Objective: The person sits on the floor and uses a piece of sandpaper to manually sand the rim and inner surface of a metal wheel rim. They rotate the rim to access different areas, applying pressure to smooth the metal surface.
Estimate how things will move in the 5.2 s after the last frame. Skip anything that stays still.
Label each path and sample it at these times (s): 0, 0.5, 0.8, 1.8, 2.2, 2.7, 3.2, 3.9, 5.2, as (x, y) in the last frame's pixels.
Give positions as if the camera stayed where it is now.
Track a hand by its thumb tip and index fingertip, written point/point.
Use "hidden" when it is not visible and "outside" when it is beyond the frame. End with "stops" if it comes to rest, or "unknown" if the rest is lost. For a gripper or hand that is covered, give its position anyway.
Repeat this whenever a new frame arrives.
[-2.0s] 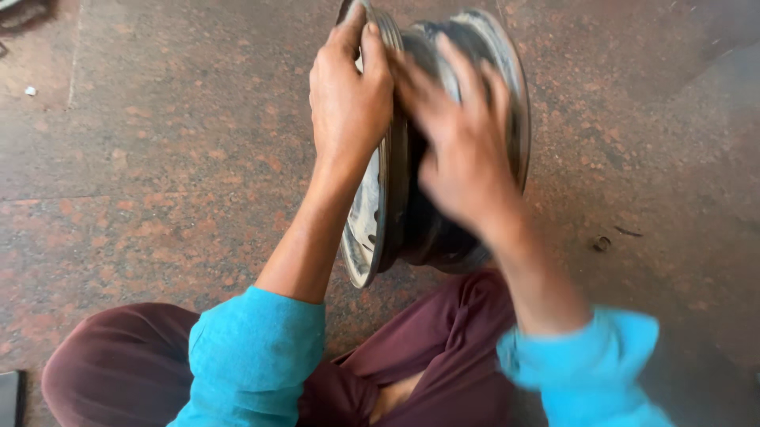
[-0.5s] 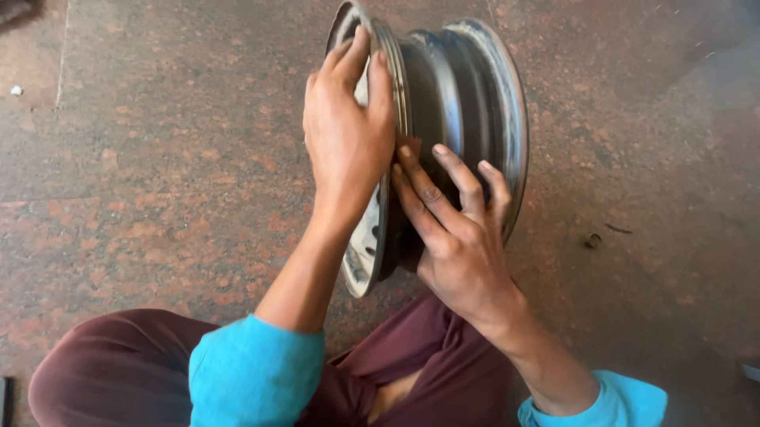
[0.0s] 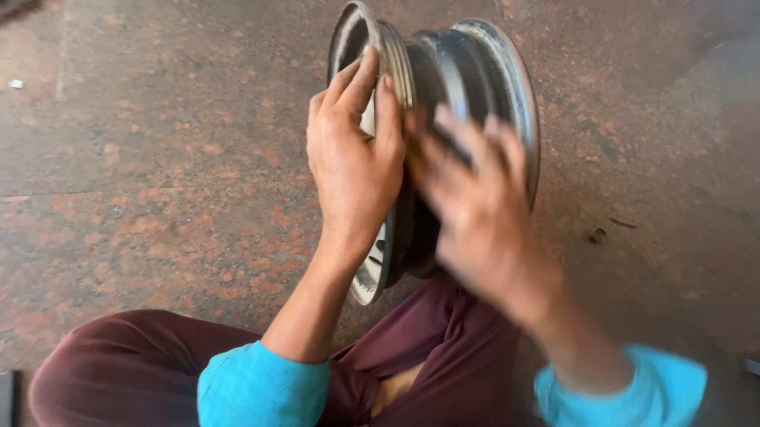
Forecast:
metal wheel rim: (432, 152) (437, 169) (443, 190) (450, 207) (435, 186) (427, 170) (427, 171) (430, 178) (417, 172)
piece of maroon sandpaper: (416, 121) (388, 41) (435, 49) (461, 179) (471, 201) (475, 208) (479, 211) (474, 172) (463, 162)
left hand: (381, 90)/(367, 52) (406, 171)/(398, 120) (444, 213)/(404, 167) (421, 145)/(396, 101) (424, 142)/(418, 96) (433, 133)/(422, 96) (418, 131)/(426, 97) (407, 139)/(415, 105) (425, 163)/(407, 112)
right hand: (456, 192)/(402, 155) (411, 45)/(390, 33) (434, 64)/(443, 38) (451, 173)/(453, 168) (461, 175)/(460, 171) (470, 182)/(469, 176) (466, 198)/(466, 196) (462, 171)/(459, 168) (454, 176)/(453, 177)

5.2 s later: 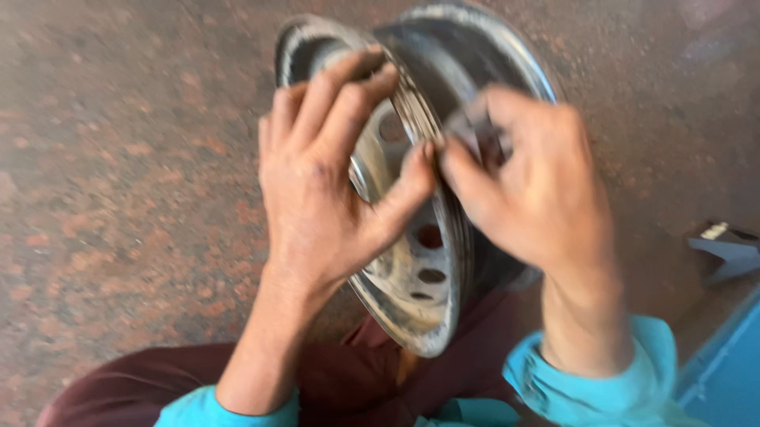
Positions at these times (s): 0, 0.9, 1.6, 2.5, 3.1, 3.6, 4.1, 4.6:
metal wheel rim: (418, 168) (425, 155) (421, 146) (425, 137) (414, 106) (411, 122) (394, 96) (386, 92)
piece of maroon sandpaper: (469, 142) (478, 216) (449, 188) outside (417, 41) (360, 18) outside outside
left hand: (428, 156)/(393, 84) (416, 153)/(380, 63) (378, 98)/(337, 18) (415, 46)/outside (374, 269)/(381, 202) (353, 163)/(304, 99) (326, 63)/outside (311, 51)/outside
right hand: (459, 162)/(457, 162) (461, 216)/(471, 224) (430, 162)/(427, 166) outside outside (330, 8)/(335, 10) outside outside

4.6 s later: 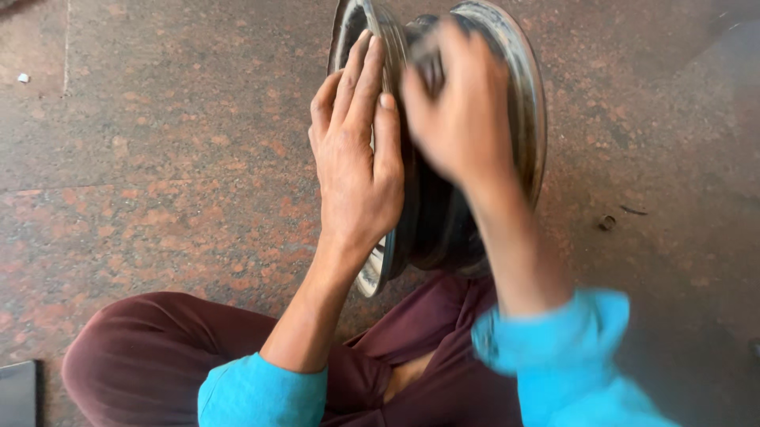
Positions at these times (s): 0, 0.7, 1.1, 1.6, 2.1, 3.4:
metal wheel rim: (436, 142) (434, 140) (431, 139) (428, 130) (430, 128) (433, 140)
piece of maroon sandpaper: (427, 65) (408, 15) (424, 67) (425, 83) (431, 119) (410, 20)
left hand: (384, 106)/(374, 50) (389, 103)/(377, 47) (383, 111)/(374, 60) (380, 107)/(371, 58) (384, 93)/(375, 44) (388, 91)/(379, 41)
right hand: (410, 66)/(420, 65) (392, 18)/(399, 23) (410, 67)/(417, 66) (406, 80)/(413, 78) (413, 111)/(420, 106) (390, 15)/(404, 18)

